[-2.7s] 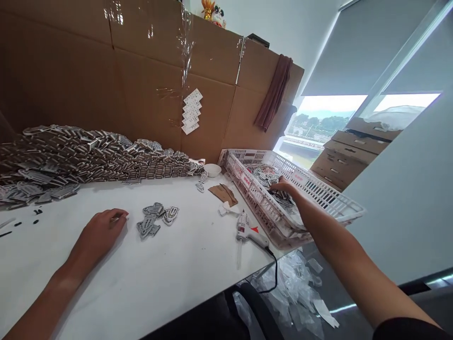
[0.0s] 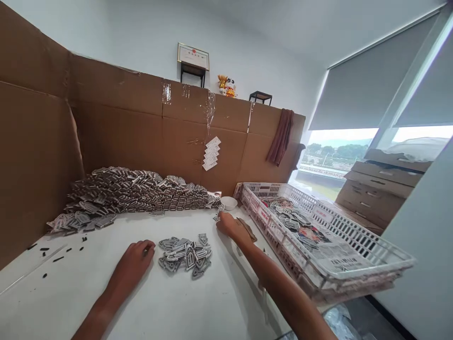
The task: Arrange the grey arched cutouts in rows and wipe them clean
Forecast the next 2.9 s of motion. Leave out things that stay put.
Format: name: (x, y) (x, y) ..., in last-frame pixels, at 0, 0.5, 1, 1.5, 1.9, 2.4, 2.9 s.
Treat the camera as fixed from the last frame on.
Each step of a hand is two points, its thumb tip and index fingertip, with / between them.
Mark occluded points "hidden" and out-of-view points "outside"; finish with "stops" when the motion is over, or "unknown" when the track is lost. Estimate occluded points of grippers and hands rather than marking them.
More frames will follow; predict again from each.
grey arched cutout: (217, 217) (220, 211) (220, 215) (222, 211) (210, 207) (180, 229) (163, 266)
right hand: (219, 225)/(217, 220) (220, 212)/(220, 209) (219, 212)/(219, 211) (216, 207)/(219, 207) (210, 212)/(208, 207) (190, 238)/(177, 228) (164, 274)/(167, 270)

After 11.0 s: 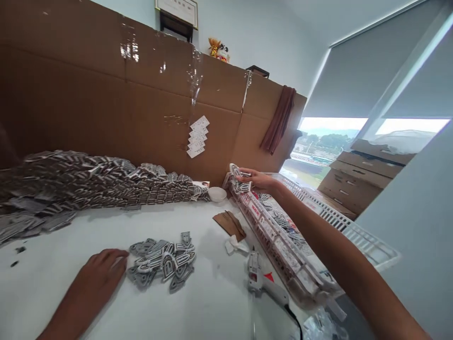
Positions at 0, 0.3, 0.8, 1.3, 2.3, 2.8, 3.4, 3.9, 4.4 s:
handful of grey arched cutouts: (239, 179) (167, 225) (138, 254) hidden hidden hidden hidden hidden hidden
left hand: (123, 263)/(128, 259) (119, 268)/(125, 266) (116, 270)/(124, 267) (117, 261)/(121, 253) (119, 257)/(121, 250) (119, 258)/(120, 250) (118, 259)/(119, 252) (118, 224)/(109, 219) (136, 210)/(114, 208)
right hand: (236, 180)/(232, 175) (167, 233)/(162, 228) (146, 261)/(147, 245) (174, 231)/(170, 237) unknown

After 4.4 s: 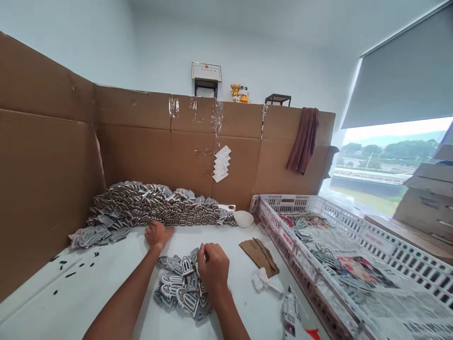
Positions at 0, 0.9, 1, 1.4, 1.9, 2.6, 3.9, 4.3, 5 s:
small pile of grey arched cutouts: (183, 283) (183, 283) (183, 283) (186, 287) (180, 287) (182, 286) (182, 286) (183, 285) (182, 298)
left hand: (172, 228)/(156, 224) (97, 226)/(84, 225) (101, 230)/(96, 226) (156, 253)/(160, 249) (175, 264)/(176, 260) (172, 261)/(176, 262) (159, 264)/(167, 259) (163, 264)/(170, 257) (163, 266)/(175, 264)
right hand: (204, 246)/(201, 259) (207, 246)/(204, 260) (207, 247)/(204, 260) (200, 255)/(202, 249) (190, 263)/(190, 260) (192, 260)/(191, 257) (199, 260)/(198, 259) (197, 267)/(194, 255) (190, 277)/(184, 268)

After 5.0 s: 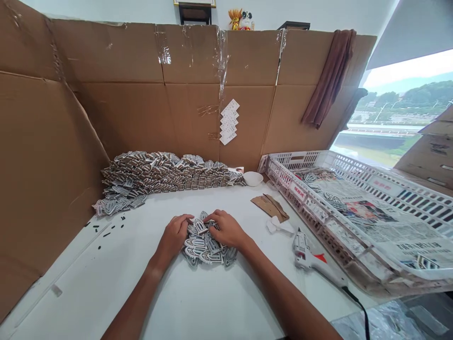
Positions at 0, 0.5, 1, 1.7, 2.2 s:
small pile of grey arched cutouts: (206, 243) (209, 249) (211, 255) (210, 259) (213, 255)
left hand: (184, 222)/(194, 219) (190, 222)/(195, 221) (189, 221)/(192, 221) (174, 216)/(176, 218) (176, 218)/(176, 212)
right hand: (211, 228)/(203, 222) (213, 228)/(206, 227) (214, 230)/(208, 232) (211, 227)/(210, 222) (204, 222)/(208, 214)

